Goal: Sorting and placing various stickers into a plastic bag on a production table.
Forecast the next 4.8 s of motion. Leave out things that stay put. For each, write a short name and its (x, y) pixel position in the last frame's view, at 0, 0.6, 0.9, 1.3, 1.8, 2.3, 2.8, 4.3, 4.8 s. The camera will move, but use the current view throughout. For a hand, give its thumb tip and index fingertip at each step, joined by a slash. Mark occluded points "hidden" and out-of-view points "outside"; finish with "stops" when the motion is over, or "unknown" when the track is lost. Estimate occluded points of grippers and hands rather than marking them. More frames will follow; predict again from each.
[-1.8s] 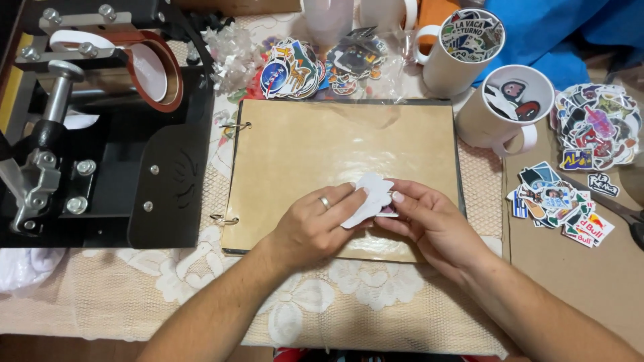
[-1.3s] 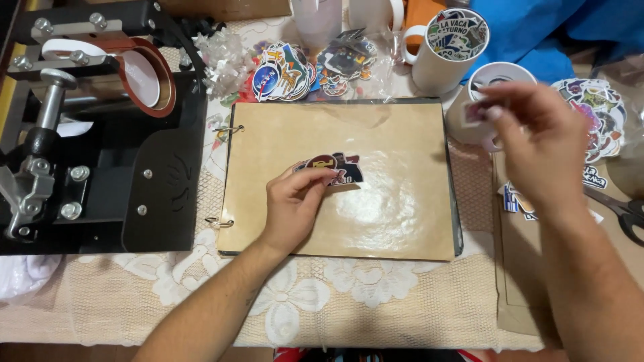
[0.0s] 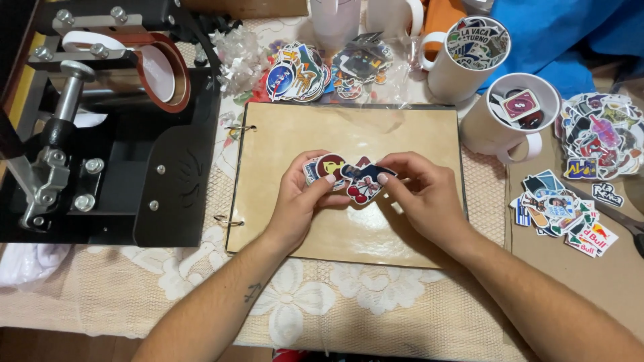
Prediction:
small stack of stickers: (327, 170) (329, 179) (318, 170) (322, 174) (326, 181) (329, 182) (329, 187) (329, 186) (337, 191)
cherry sticker: (363, 189) (359, 196) (399, 165) (512, 106) hidden hidden hidden hidden hidden
RARO man sticker: (368, 172) (363, 174) (347, 173) (356, 181) (366, 194) (384, 199) (366, 175) (529, 91) (529, 91)
brown and yellow oval sticker: hidden hidden hidden hidden hidden hidden hidden (363, 193) (477, 185)
left hand: (332, 178)/(329, 157) (342, 179)/(340, 166) (331, 172)/(327, 159) (339, 180)/(329, 166) (345, 182)/(339, 172) (336, 179)/(335, 172) (347, 188)/(342, 176) (352, 193)/(338, 179) (350, 197)/(338, 180)
right hand: (378, 177)/(377, 163) (358, 188)/(355, 181) (407, 162)/(405, 162) (519, 84)/(527, 78) (375, 190)/(370, 172) (394, 198)/(391, 194) (377, 180)/(381, 158) (451, 127)/(455, 127) (489, 185)/(480, 175)

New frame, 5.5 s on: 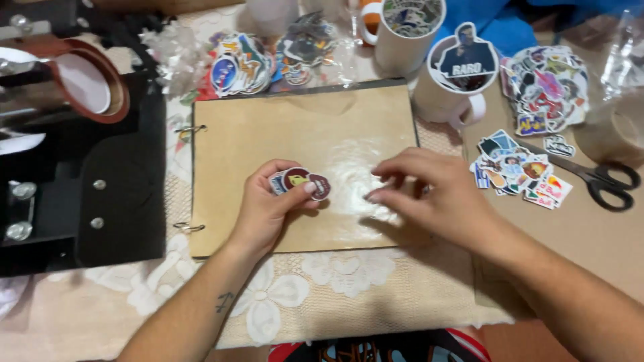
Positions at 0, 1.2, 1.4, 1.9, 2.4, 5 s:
small stack of stickers: (300, 183) (308, 177) (304, 175) (387, 90) (453, 81) (453, 81)
clear plastic bag: (594, 72) (594, 72) (594, 72) (594, 72) (594, 72) (593, 59)
left hand: (311, 187)/(300, 172) (309, 181)/(301, 173) (308, 175)/(309, 164) (298, 177)/(306, 149) (297, 173)/(309, 155) (306, 181)/(308, 156)
right hand: (372, 201)/(370, 176) (325, 170)/(325, 154) (322, 170)/(319, 157) (406, 88)/(404, 72) (458, 53)/(470, 8) outside

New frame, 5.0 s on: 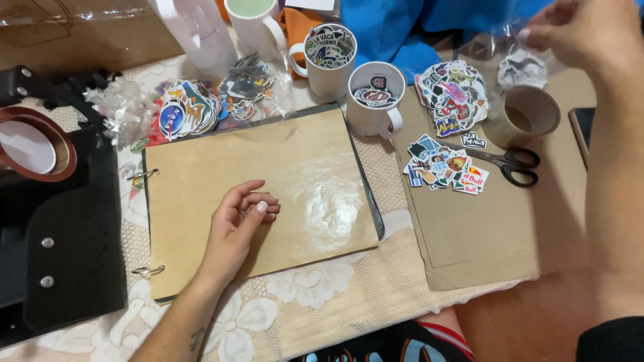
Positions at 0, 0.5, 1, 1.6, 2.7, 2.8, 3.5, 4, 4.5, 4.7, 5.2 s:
clear plastic bag: (488, 65) (443, 89) (365, 131) (374, 176) (332, 172) (323, 169) (211, 220) (239, 195) (224, 181) (192, 181) (151, 193)
large pile of colorful stickers: (452, 97) (387, 120) (308, 149) (299, 200) (275, 194) (271, 195) (175, 220) (218, 200) (227, 193) (236, 194) (241, 199)
pink sticker: (455, 94) (373, 120) (299, 145) (317, 192) (303, 177) (297, 177) (204, 190) (242, 174) (257, 175) (265, 174) (259, 179)
red round sticker: hidden hidden hidden hidden (292, 205) (286, 205) (180, 228) (225, 206) (232, 204) (247, 204) (261, 214)
blue and yellow lettered stickers: (448, 126) (377, 162) (312, 196) (315, 234) (309, 221) (302, 222) (188, 243) (220, 217) (208, 207) (222, 208) (234, 226)
left hand: (261, 203)/(260, 180) (307, 160)/(338, 142) (307, 161)/(319, 141) (297, 198)/(315, 180) (268, 174)/(293, 177) (263, 175)/(286, 178) (142, 196)/(177, 193) (183, 160)/(206, 160) (163, 151)/(173, 169) (134, 150)/(134, 166) (72, 155)/(85, 171)

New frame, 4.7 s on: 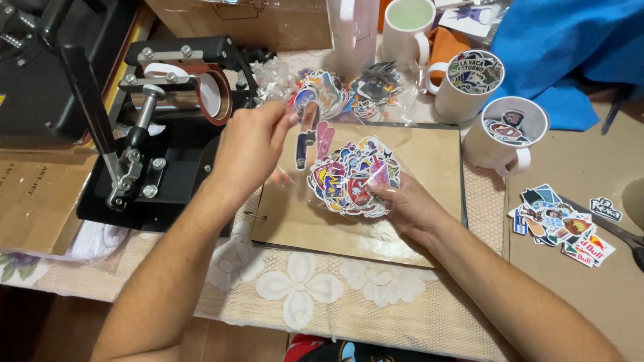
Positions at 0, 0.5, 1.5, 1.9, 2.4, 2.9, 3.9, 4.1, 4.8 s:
clear plastic bag: (322, 156) (296, 155) (297, 159) (299, 157) (291, 152) (262, 148) (273, 158) stops
large pile of colorful stickers: (354, 178) (350, 184) (347, 186) (347, 186) (347, 186) (347, 186) (357, 187) (363, 187) (351, 176)
pink sticker: (378, 169) (366, 172) (364, 174) (364, 174) (364, 174) (364, 174) (404, 165) (413, 159) (415, 180)
red round sticker: (360, 190) (363, 203) (361, 203) (361, 203) (361, 203) (361, 203) (394, 173) (400, 168) (382, 182)
blue and yellow lettered stickers: (335, 186) (333, 205) (329, 205) (329, 205) (329, 205) (329, 205) (377, 168) (383, 156) (358, 181)
left hand: (291, 118)/(284, 130) (257, 109)/(258, 123) (289, 138)/(294, 135) (292, 145)/(295, 125) (280, 159)/(261, 122) (298, 163)/(308, 151) (368, 204)/(357, 160) (374, 189)/(359, 147) (381, 187)/(378, 173)
right hand: (363, 180)/(362, 168) (366, 187)/(382, 151) (353, 150)/(356, 108) (326, 120)/(330, 104) (310, 116)/(312, 114) (376, 177)/(377, 151) (391, 184)/(399, 163) (396, 175)/(404, 161) (404, 187)/(406, 174)

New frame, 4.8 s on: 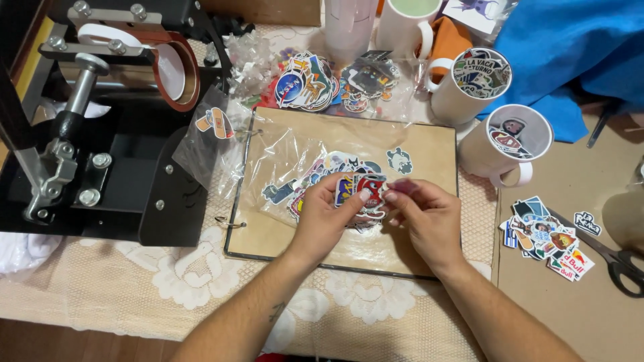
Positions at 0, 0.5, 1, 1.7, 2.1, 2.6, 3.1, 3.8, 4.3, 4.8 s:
pink sticker: (402, 187) (526, 126) (508, 140) (508, 140) hidden hidden hidden hidden hidden hidden
red round sticker: (369, 190) (375, 199) (387, 193) (544, 130) (504, 143) hidden hidden hidden hidden hidden
clown sticker: hidden hidden hidden (389, 203) (392, 207) (533, 133) (521, 124) stops
blue and yellow lettered stickers: (345, 190) (351, 196) (353, 193) (354, 197) (356, 196) (361, 199) (371, 204) (383, 199) (501, 134) (508, 135)
left hand: (367, 194)/(363, 177) (371, 201)/(361, 189) (377, 207)/(363, 181) (378, 209)/(364, 186) (380, 210)/(368, 188) (365, 196)/(371, 183) (378, 209)/(375, 185) (370, 203)/(367, 193) (366, 191)/(368, 172) (336, 168)/(342, 157)
right hand: (391, 194)/(393, 179) (533, 127)/(543, 118) (387, 204)/(395, 186) (532, 130)/(567, 114) (438, 177)/(441, 165) (528, 124)/(548, 112) (450, 171)/(462, 160) (397, 193)/(407, 182) (505, 137)/(523, 125) (544, 109)/(548, 87)

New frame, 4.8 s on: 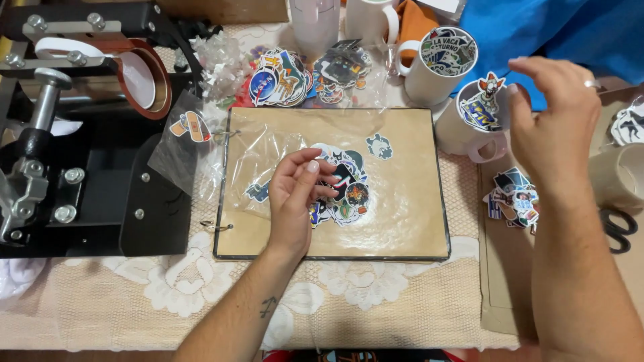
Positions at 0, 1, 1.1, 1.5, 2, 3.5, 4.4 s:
gray and white cartoon sticker: (379, 146) (379, 146) (379, 146) (377, 145) (372, 150) (475, 96) (475, 96)
sticker bunch with TikTok logo: (343, 176) (343, 176) (343, 176) (343, 176) (343, 176) (358, 163) (342, 165)
dark round sticker with orange center: (357, 194) (357, 194) (357, 194) (357, 194) (357, 194) (372, 176) (357, 178)
left hand: (315, 164)/(320, 152) (318, 166)/(321, 155) (319, 167)/(321, 155) (317, 168)/(318, 155) (317, 167)/(317, 156) (355, 187)/(336, 142) (333, 175)/(335, 162)
right hand: (512, 85)/(514, 63) (510, 75)/(511, 68) (517, 69)/(516, 66) (386, 164)/(379, 131) (382, 160)/(382, 139) (360, 178)/(361, 163) (360, 179)/(364, 152)

